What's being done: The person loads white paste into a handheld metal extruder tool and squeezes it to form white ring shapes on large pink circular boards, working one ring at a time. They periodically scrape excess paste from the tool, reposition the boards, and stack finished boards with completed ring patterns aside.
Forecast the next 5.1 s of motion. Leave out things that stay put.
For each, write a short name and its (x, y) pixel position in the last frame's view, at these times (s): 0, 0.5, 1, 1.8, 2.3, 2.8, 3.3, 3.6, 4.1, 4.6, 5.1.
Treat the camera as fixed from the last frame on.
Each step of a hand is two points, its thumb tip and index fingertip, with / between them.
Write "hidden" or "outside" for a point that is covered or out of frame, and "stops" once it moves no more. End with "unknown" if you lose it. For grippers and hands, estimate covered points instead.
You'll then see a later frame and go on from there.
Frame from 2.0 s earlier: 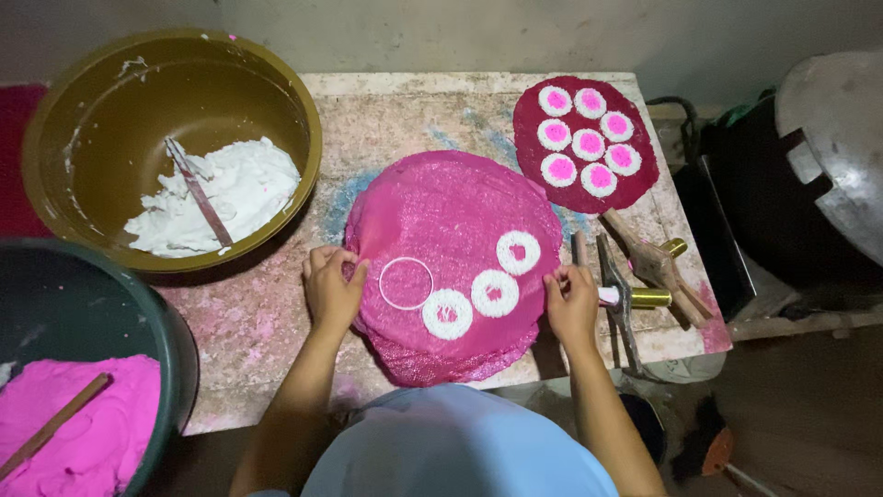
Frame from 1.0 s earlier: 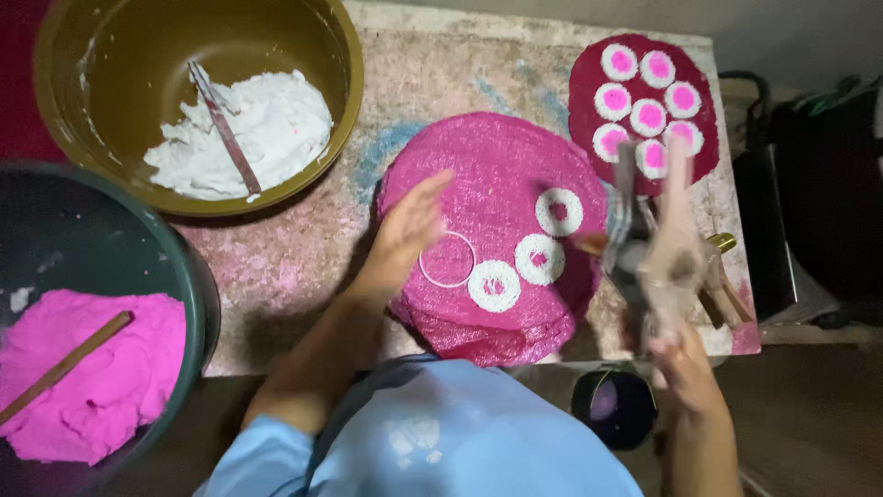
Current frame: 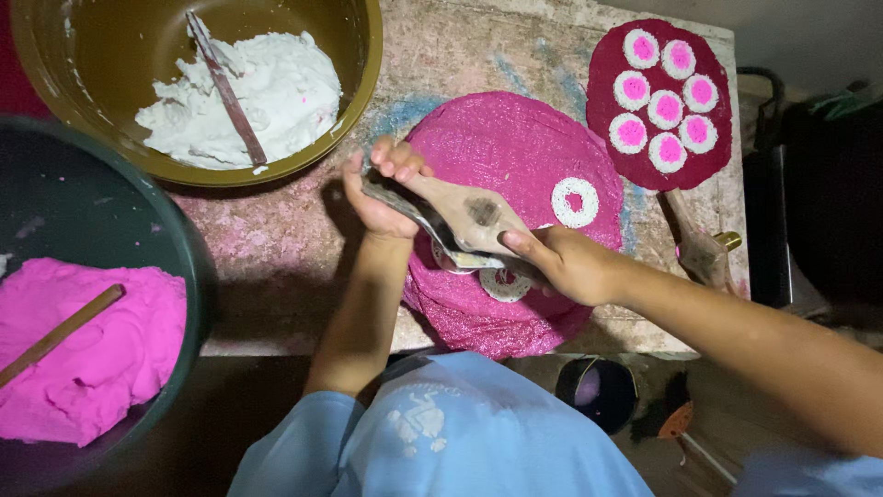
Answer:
wooden-handled extruder with brass barrel: (476, 232) (479, 207) (505, 213) (673, 246) (673, 249) (588, 234) (475, 204) (453, 206) (461, 187) (501, 184) (626, 213)
thin white guide ring: (453, 253) (453, 253) (453, 253) (452, 196) (439, 214) (446, 230) stops
left hand: (355, 153)/(377, 163) (367, 113)/(391, 133) (399, 139)/(423, 146) (456, 222)/(422, 145) (420, 246)/(383, 205) (445, 264)/(445, 234) (336, 125)/(390, 145) (313, 135)/(363, 157) (323, 106)/(371, 139) (375, 113)/(424, 132) (456, 261)/(445, 178)
right hand: (509, 235)/(529, 280) (511, 222)/(518, 230) (539, 223)/(557, 238) (713, 310)/(631, 281) (699, 317)/(625, 286) (632, 290)/(574, 278) (523, 211)/(527, 252) (490, 215)/(499, 239) (495, 206)/(515, 214) (542, 198)/(558, 209) (668, 265)/(612, 282)

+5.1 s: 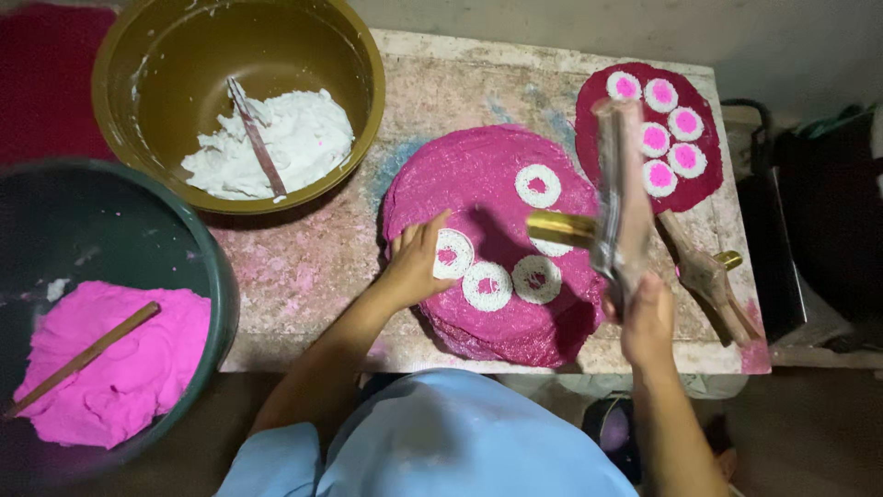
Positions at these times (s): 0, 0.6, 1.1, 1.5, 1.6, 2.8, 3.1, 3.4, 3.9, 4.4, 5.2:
wooden-handled extruder with brass barrel: (615, 232) (680, 320) (453, 401) (312, 378) (210, 312) (153, 108) (133, 96) (150, 106) (261, 151) (262, 143) (227, 93)
thin white guide ring: (448, 254) (504, 234) (497, 232) stops
paste-smeared wooden spatula: (257, 138) (257, 138) (257, 138) (257, 138) (257, 138) (290, 162) (287, 185) (301, 140) (260, 131) (246, 142) (218, 59)
left hand: (459, 284)/(445, 207) (513, 284)/(540, 203) (438, 398)/(457, 384) (264, 384)/(284, 369) (185, 349)/(214, 339) (184, 117)/(159, 95) (171, 105)/(151, 87) (154, 102)/(132, 83) (280, 168)/(282, 146) (268, 161)/(265, 125) (237, 113)/(218, 92)
right hand: (657, 277)/(608, 299) (676, 367)/(651, 356) (526, 431)/(529, 353) (436, 390)/(456, 360) (408, 352)/(430, 306) (294, 182)/(276, 162) (303, 204)/(276, 184) (343, 141)/(330, 142) (280, 144)/(260, 126) (256, 145)/(253, 122) (293, 122)/(272, 76)

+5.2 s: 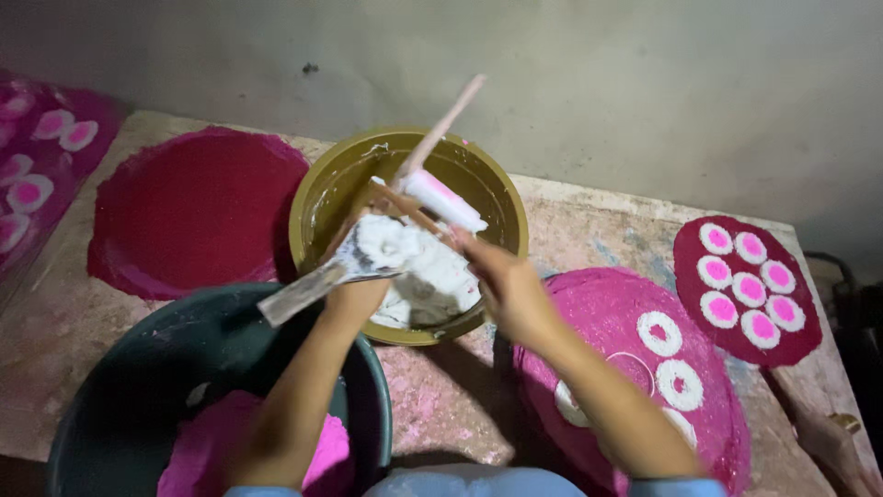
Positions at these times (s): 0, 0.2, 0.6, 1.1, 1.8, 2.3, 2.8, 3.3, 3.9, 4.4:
wooden-handled extruder with brass barrel: (390, 228) (390, 220) (405, 211) (451, 259) (618, 482) (704, 418) (805, 420) (689, 416) (652, 376) (640, 358)
thin white guide ring: (629, 376) (629, 376) (629, 376) (629, 376) (629, 376) (621, 378) (614, 380) (684, 391) stops
paste-smeared wooden spatula: (418, 215) (428, 284) (441, 264) (420, 276) (390, 294) stops
left hand: (395, 245)/(383, 226) (397, 225)/(383, 191) (411, 219)/(378, 170) (430, 309)/(442, 317) outside/(625, 449) (640, 431)/(662, 365) (599, 413)/(606, 386) (593, 305)/(623, 309) (559, 288)/(571, 295) (556, 266)/(566, 275)
right hand: (468, 270)/(457, 231) (453, 313)/(442, 278) (458, 290)/(449, 259) (529, 252)/(475, 204) outside outside/(717, 479) outside/(771, 454) (753, 425)/(707, 456) (700, 386)/(708, 442) (675, 378)/(666, 400)

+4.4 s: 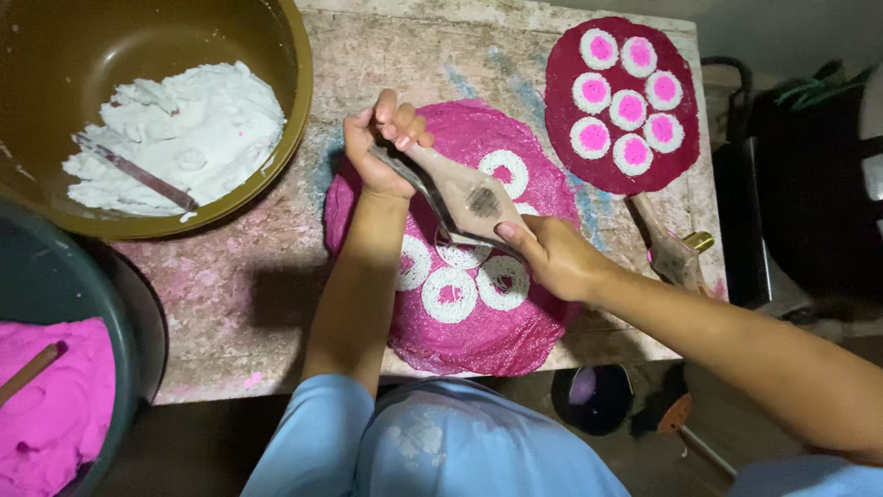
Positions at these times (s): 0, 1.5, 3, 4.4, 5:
wooden-handled extruder with brass barrel: (472, 207) (681, 283) (639, 274) (426, 213) (504, 205)
large pink circular board: (453, 235) (459, 237) (448, 206) stops
left hand: (365, 105)/(379, 116) (351, 236)/(329, 199) (368, 266)/(323, 233) (280, 134)/(319, 162) (382, 176)/(399, 160)
right hand: (502, 224)/(509, 248) (727, 346)/(642, 305) (680, 335)/(598, 301) (448, 228)/(477, 233) (544, 223)/(545, 230)

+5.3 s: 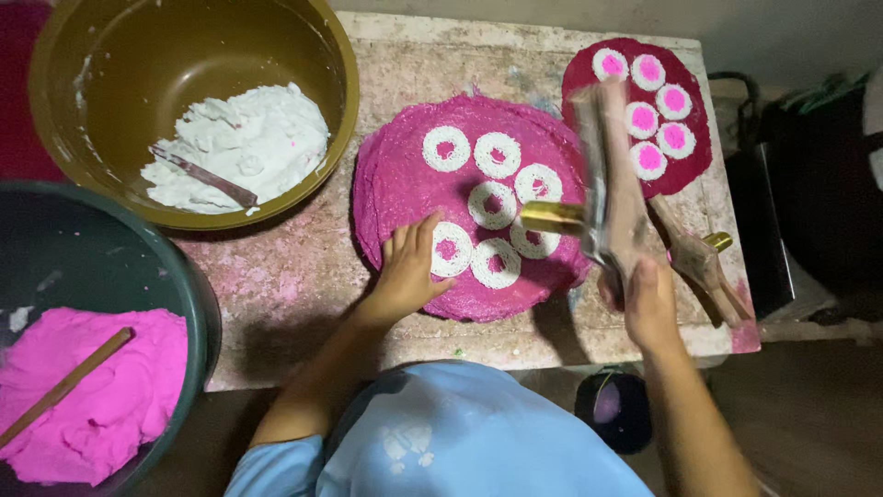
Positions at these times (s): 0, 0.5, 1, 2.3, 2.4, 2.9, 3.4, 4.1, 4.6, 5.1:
wooden-handled extruder with brass barrel: (610, 224) (666, 273) (436, 399) (36, 67) (40, 65) (51, 62) (120, 104) (163, 137) (151, 124) (164, 122)
thin white guide ring: (447, 248) (429, 197) stops
paste-smeared wooden spatula: (204, 177) (204, 177) (204, 177) (179, 156) (180, 146) (190, 136) (219, 128) (146, 102) (79, 56) (168, 120)
left hand: (456, 286)/(435, 209) (441, 220)/(413, 136) (442, 392)/(445, 383) (86, 83)/(97, 92) (85, 77)/(96, 86) (96, 72)/(107, 91) (143, 128)/(105, 68) (196, 137)/(186, 100) (189, 125)/(158, 77) (208, 132)/(183, 98)
right hand: (650, 260)/(606, 285) (694, 321)/(638, 327) (495, 433)/(526, 357) (215, 169)/(226, 158) (223, 150)/(234, 148) (231, 165)/(198, 168) (302, 138)/(280, 137) (272, 108)/(264, 94) (268, 86)/(251, 64) (266, 142)/(246, 125)

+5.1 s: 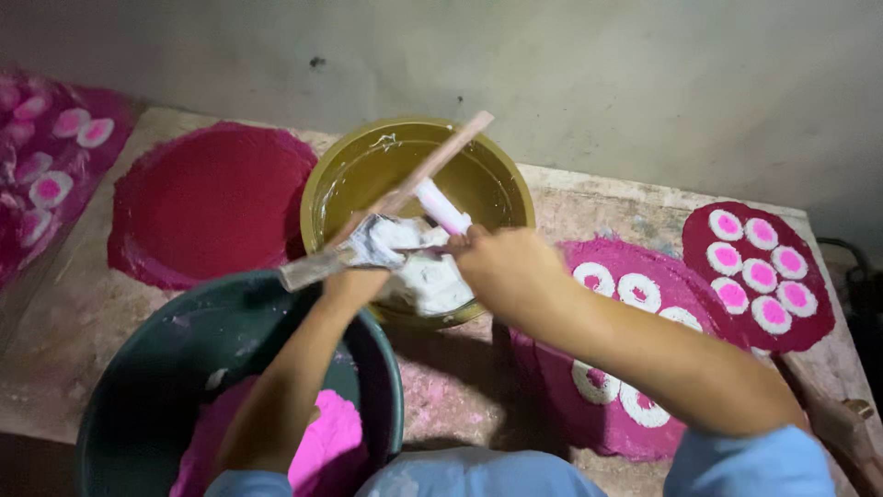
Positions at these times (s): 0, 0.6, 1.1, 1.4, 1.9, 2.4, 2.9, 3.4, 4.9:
wooden-handled extruder with brass barrel: (375, 235) (375, 201) (318, 172) (503, 324) (634, 468) (680, 398) (740, 417) (635, 448) (613, 348)
large pink circular board: (628, 345) (628, 345) (628, 345) (628, 345) (628, 345) (628, 345) (602, 342) (635, 349) (635, 349)
paste-smeared wooden spatula: (430, 248) (432, 209) (437, 258) (426, 261) stops
left hand: (404, 245)/(394, 219) (393, 214)/(381, 183) (349, 198)/(351, 186) (493, 379)/(512, 357) (614, 477)/(611, 440) (604, 370)/(614, 327) (531, 352)/(499, 331) (542, 345)/(586, 309) (522, 262)/(535, 269)
right hand: (482, 269)/(465, 253) (456, 250)/(448, 224) (439, 247)/(427, 237) (605, 271)/(515, 226) outside outside/(670, 434) outside/(713, 444) (721, 477)/(640, 480) (653, 369)/(642, 381)

